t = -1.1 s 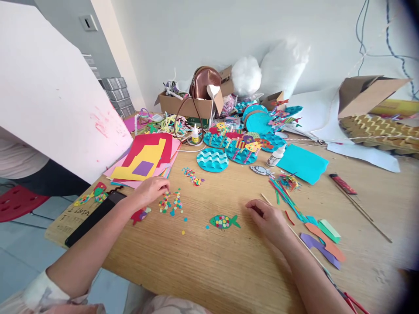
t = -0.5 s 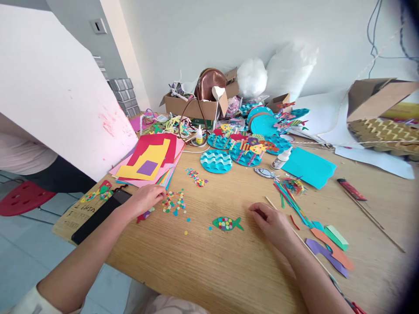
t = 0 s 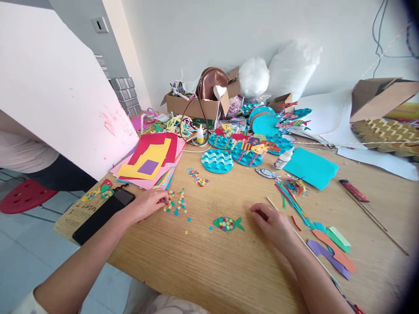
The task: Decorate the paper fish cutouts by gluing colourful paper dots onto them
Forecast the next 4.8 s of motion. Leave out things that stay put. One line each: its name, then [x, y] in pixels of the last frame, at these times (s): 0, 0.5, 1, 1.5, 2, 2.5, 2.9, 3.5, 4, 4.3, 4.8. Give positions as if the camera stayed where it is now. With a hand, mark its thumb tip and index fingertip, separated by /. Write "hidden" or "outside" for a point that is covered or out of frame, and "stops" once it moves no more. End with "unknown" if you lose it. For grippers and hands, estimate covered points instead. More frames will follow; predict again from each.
small red paper dot: hidden hidden hidden hidden hidden hidden [175, 196] [219, 212] stops
left hand: [163, 202]/[165, 204] [166, 202]/[168, 201] [170, 198]/[168, 202] [170, 198]/[171, 201] [163, 203]/[166, 203] [166, 202]/[168, 204] [173, 195]/[174, 197] [212, 210]/[220, 215] [214, 217]/[225, 219] [217, 219]/[226, 224] [218, 213]/[220, 215]
right hand: [254, 212]/[250, 213] [254, 211]/[250, 213] [255, 212]/[250, 214] [256, 213]/[249, 214] [254, 212]/[250, 214] [255, 213]/[250, 214] [253, 211]/[251, 212] [220, 211]/[221, 219] [222, 214]/[223, 220] stops

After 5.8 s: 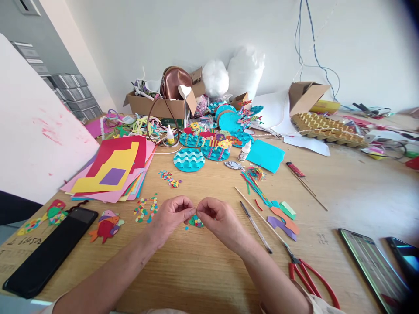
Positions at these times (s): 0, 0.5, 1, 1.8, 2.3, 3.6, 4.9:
small red paper dot: [196, 211] [196, 211] [198, 212] [209, 216] stops
left hand: [197, 210]/[193, 214] [198, 211]/[195, 215] [199, 212]/[196, 216] [187, 229]/[192, 228] stops
right hand: [199, 214]/[198, 218] [201, 214]/[200, 219] [202, 214]/[201, 218] [215, 217]/[212, 221] [214, 217]/[211, 222] [214, 217]/[210, 222] [213, 218]/[208, 221]

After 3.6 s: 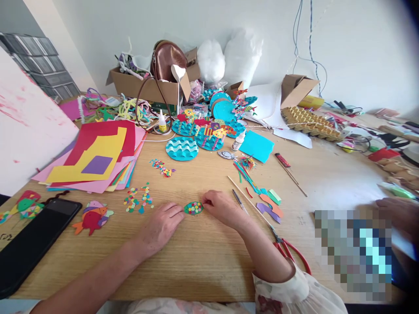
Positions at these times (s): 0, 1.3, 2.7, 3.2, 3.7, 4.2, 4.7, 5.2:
green paper fish with coloured dots: [194, 208] [194, 208] [208, 207] stops
left hand: [180, 218]/[186, 216] [180, 218]/[185, 216] [198, 208]/[203, 207] [198, 209]/[202, 208] [196, 210]/[202, 207] [197, 209]/[202, 207] [196, 211]/[202, 208] [195, 207]/[204, 207]
right hand: [208, 205]/[204, 209] [207, 205]/[201, 209] [217, 215]/[205, 207] stops

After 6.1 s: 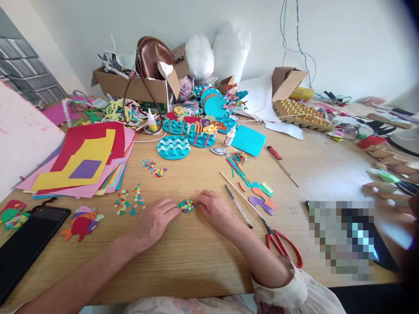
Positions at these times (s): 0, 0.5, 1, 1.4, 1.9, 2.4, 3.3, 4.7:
green paper fish with coloured dots: [187, 206] [187, 206] [188, 206] [187, 206] [186, 201] [188, 203] [178, 197] outside
left hand: [171, 214]/[182, 212] [171, 216]/[183, 212] [162, 215]/[181, 210] [165, 209]/[177, 206] [171, 200]/[178, 192] [177, 191]/[186, 193] [174, 191]/[177, 192] outside
right hand: [200, 204]/[194, 206] [200, 202]/[194, 205] [206, 198]/[199, 198] [203, 198]/[198, 198] [208, 201]/[204, 204] [203, 204]/[203, 202] [187, 201]/[187, 200] [191, 199]/[193, 201]

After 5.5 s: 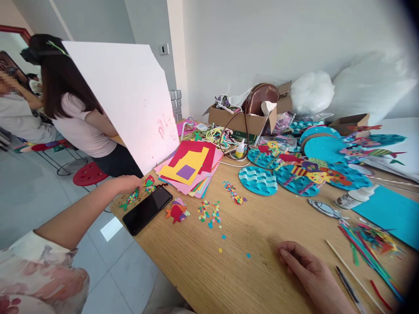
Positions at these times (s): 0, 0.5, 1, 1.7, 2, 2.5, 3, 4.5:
green paper fish with coloured dots: [130, 199] [139, 199] stops
left hand: [135, 192]/[138, 194] [163, 194]/[160, 197] [224, 260]/[225, 270] [203, 254]/[220, 242] [206, 272]/[227, 261] [212, 253]/[220, 251] [219, 248]/[218, 250] [221, 238]/[227, 241]
right hand: [277, 250]/[276, 256] [277, 249]/[278, 257] [290, 288]/[280, 281] [289, 302]/[276, 302] [290, 303]/[279, 306] [289, 299]/[277, 301] [283, 300]/[271, 302] [258, 259]/[251, 256]

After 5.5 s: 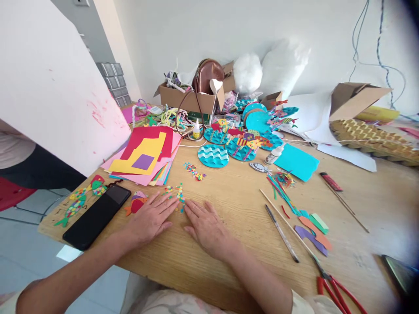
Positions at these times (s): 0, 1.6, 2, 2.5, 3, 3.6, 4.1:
left hand: [171, 221]/[180, 205] [218, 249]/[224, 242] [186, 211]/[183, 221] unknown
right hand: [186, 229]/[184, 209] [225, 248]/[215, 226] [247, 244]/[252, 259] [223, 251]/[214, 256] [225, 251]/[218, 258] [235, 242]/[232, 251] [232, 241]/[229, 249]

